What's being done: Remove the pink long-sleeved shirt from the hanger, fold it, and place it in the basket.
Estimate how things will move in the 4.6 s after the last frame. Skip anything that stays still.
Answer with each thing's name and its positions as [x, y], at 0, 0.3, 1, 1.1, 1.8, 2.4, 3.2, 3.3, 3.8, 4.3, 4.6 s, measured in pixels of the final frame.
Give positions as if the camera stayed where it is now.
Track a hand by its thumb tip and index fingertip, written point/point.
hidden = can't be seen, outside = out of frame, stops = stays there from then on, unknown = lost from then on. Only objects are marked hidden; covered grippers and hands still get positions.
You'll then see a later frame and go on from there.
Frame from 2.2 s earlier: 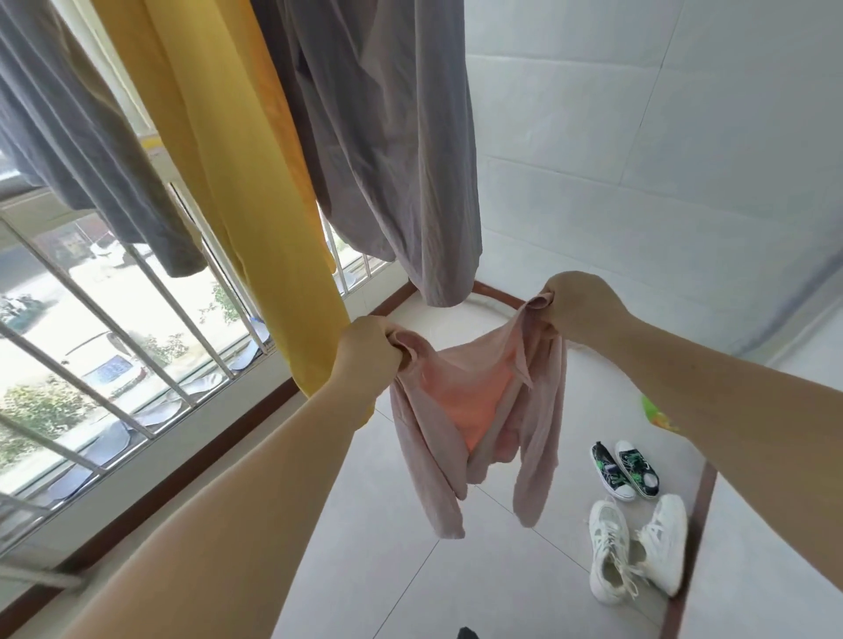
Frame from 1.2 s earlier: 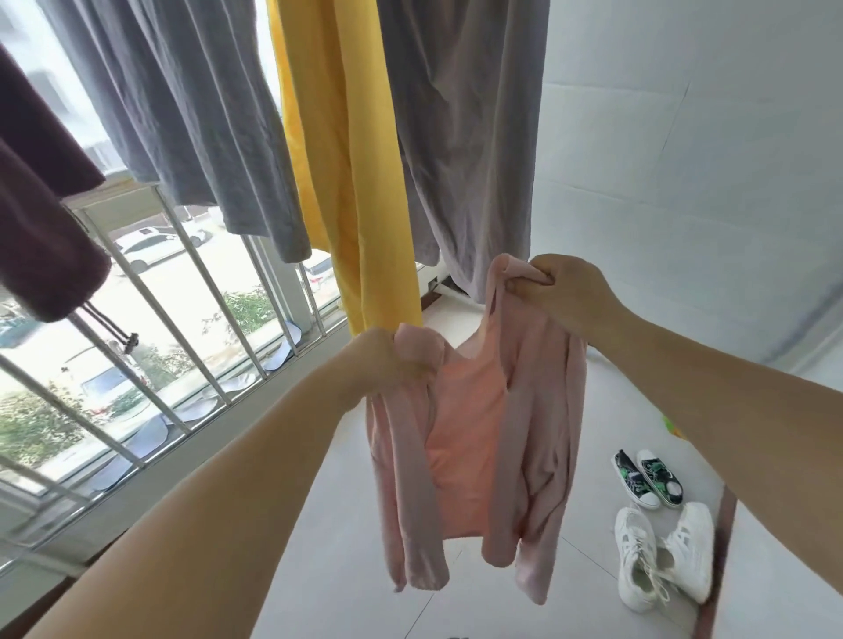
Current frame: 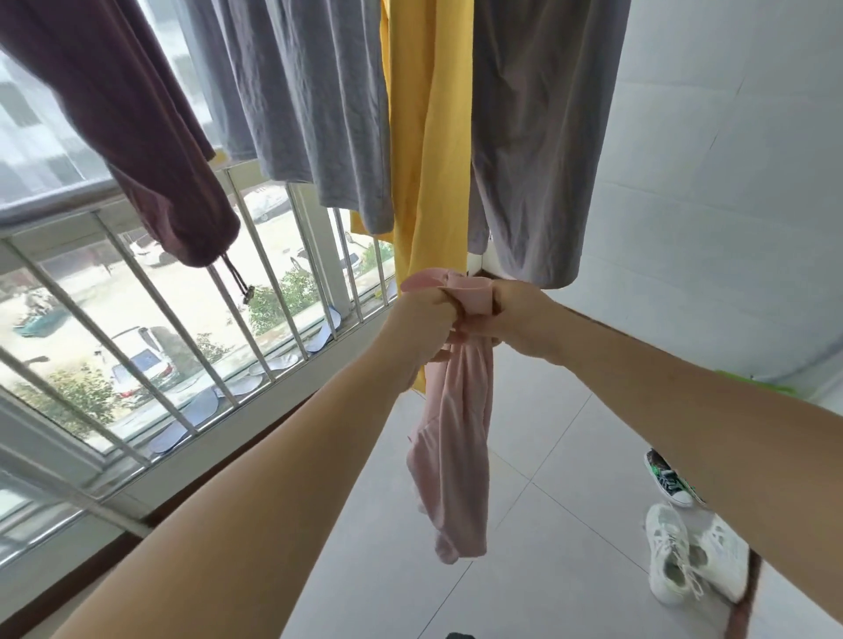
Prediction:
pink long-sleeved shirt: [456, 415] [421, 442] [356, 488] [315, 518] outside outside outside outside outside outside outside
left hand: [455, 313]/[475, 311] [421, 367]/[361, 296] [333, 397]/[328, 370] [286, 411]/[274, 381] outside outside outside outside outside outside outside
right hand: [455, 328]/[447, 309] [418, 344]/[399, 326] [374, 432]/[380, 426] [329, 446]/[322, 439] outside outside outside outside outside outside outside

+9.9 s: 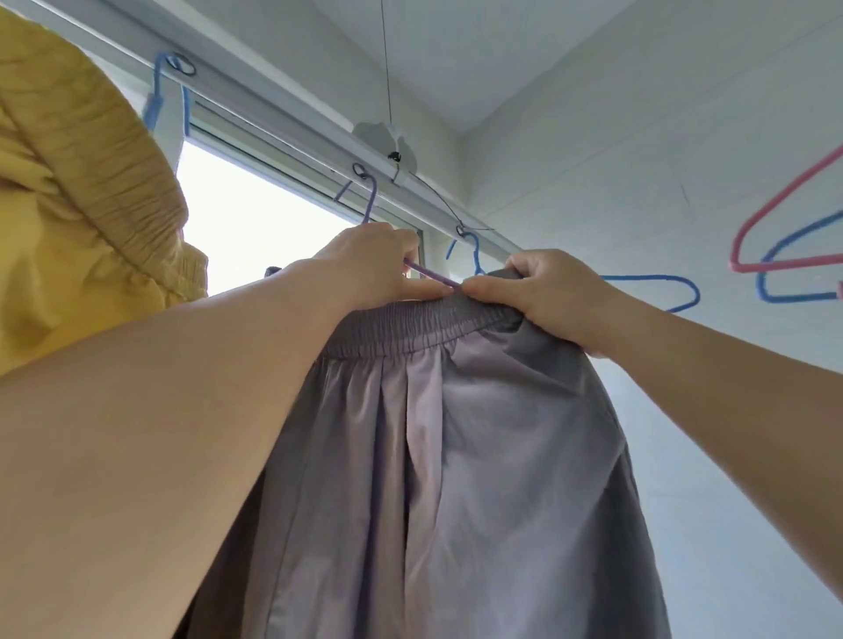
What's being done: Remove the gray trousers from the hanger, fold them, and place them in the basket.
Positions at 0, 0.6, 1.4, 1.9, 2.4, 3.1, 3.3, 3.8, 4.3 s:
gray trousers: [441, 474] [421, 529] outside hidden hidden hidden hidden hidden hidden
purple wire hanger: [411, 264] [394, 246] [392, 263] [392, 263] hidden hidden hidden hidden hidden
left hand: [448, 287]/[405, 267] [444, 260]/[393, 259] [428, 490]/[429, 462] unknown
right hand: [457, 280]/[497, 296] [519, 295]/[612, 353] [435, 512]/[471, 506] outside unknown

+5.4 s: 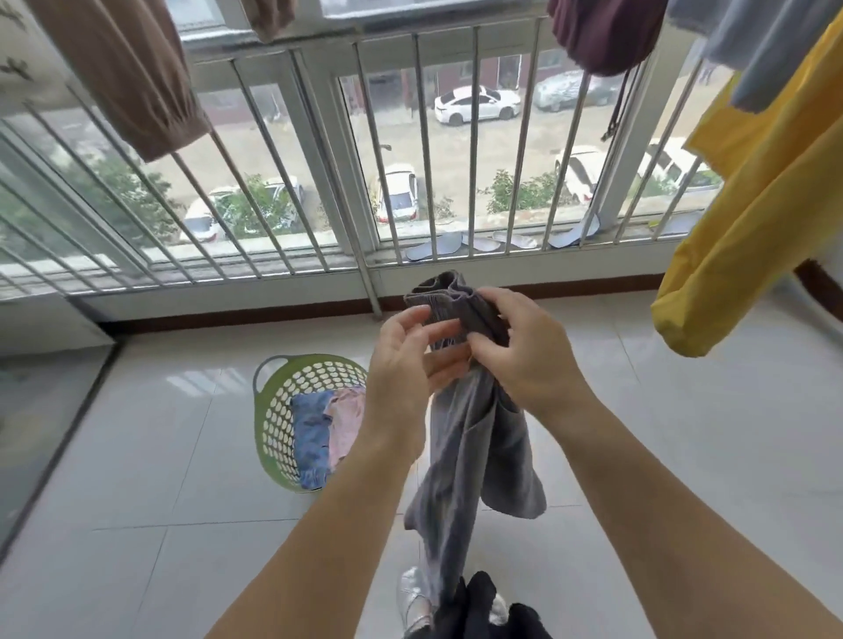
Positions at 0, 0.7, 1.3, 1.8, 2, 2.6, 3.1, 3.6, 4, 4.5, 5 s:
gray trousers: [472, 435] [367, 388] [151, 286] [24, 234] [89, 289] [172, 276] [155, 301] [221, 368] [270, 355] [298, 360] [310, 415]
left hand: [426, 323]/[434, 305] [342, 310]/[349, 291] [65, 160]/[104, 160] outside [3, 207]/[1, 192] [120, 224]/[124, 211] [110, 279]/[107, 265] [188, 340]/[194, 337] [247, 321]/[249, 318] [275, 325]/[275, 321] [290, 412]/[298, 397]
right hand: [465, 332]/[459, 290] [409, 359]/[413, 318] [173, 178]/[134, 162] [27, 107]/outside [117, 193]/[88, 169] [195, 200]/[168, 185] [209, 263]/[184, 251] [255, 337]/[239, 330] [281, 313]/[281, 306] [306, 314]/[299, 309] [333, 396]/[322, 399]

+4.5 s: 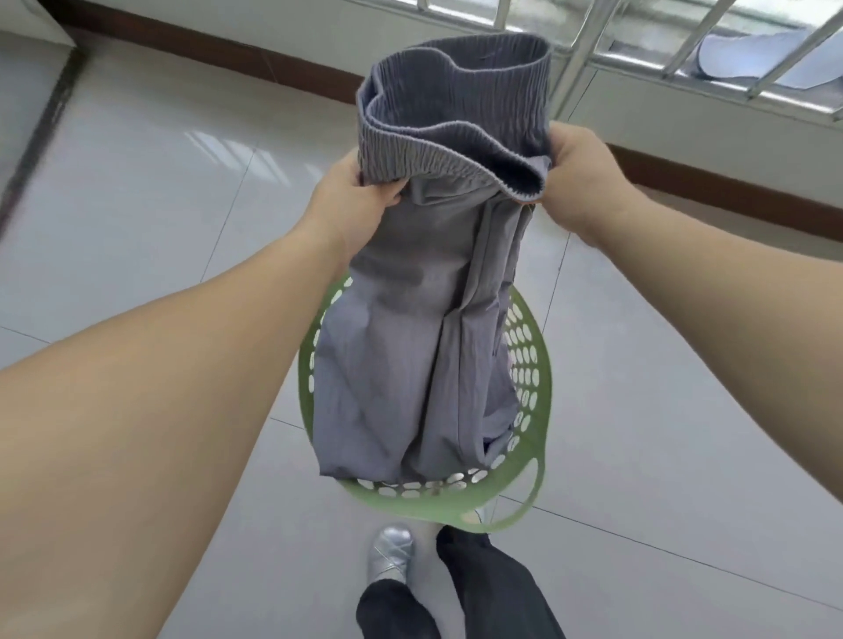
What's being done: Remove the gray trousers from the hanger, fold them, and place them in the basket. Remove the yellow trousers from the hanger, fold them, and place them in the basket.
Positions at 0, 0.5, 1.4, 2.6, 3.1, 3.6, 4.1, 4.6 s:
gray trousers: [435, 283] [411, 370] [415, 376] [390, 481] hidden hidden hidden hidden
left hand: [407, 173]/[408, 157] [374, 353]/[397, 330] [401, 444]/[416, 375] [618, 561]/[631, 435] unknown
right hand: [501, 172]/[485, 146] [466, 358]/[444, 352] [430, 424]/[422, 372] [612, 583]/[642, 473] unknown

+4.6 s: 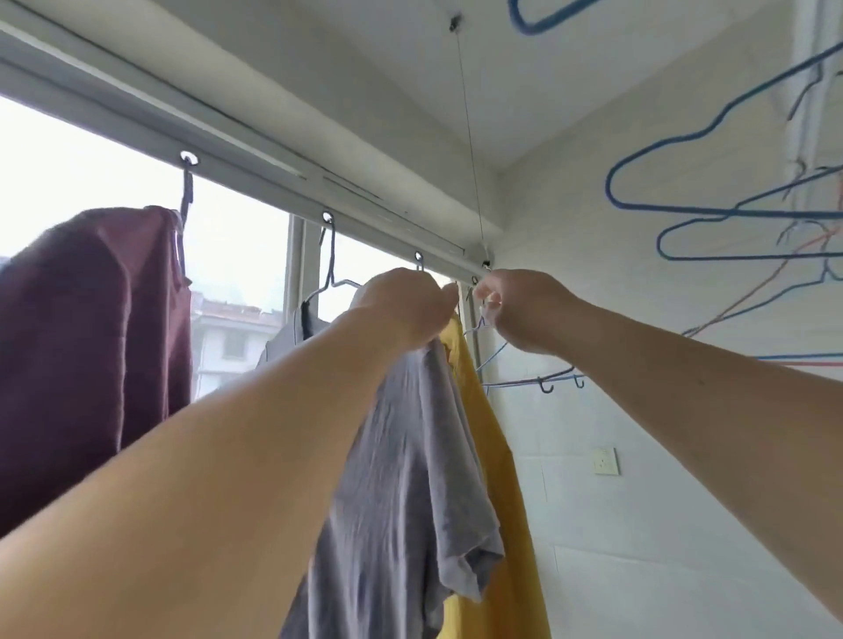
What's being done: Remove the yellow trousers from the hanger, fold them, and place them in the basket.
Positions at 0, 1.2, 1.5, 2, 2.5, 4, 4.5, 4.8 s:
yellow trousers: [501, 494] [532, 444] [573, 456] [593, 477] [566, 502] outside hidden hidden
blue wire hanger: [420, 264] [452, 299] [496, 321] [518, 321] [510, 312] hidden hidden hidden
left hand: [447, 275]/[416, 325] [446, 319]/[483, 310] [508, 327]/[503, 315] [523, 317]/[501, 308] [498, 314]/[491, 322] outside unknown
right hand: [489, 299]/[474, 289] [487, 345]/[484, 328] [523, 352]/[537, 343] [564, 379]/[591, 392] [541, 374]/[571, 386] outside outside outside

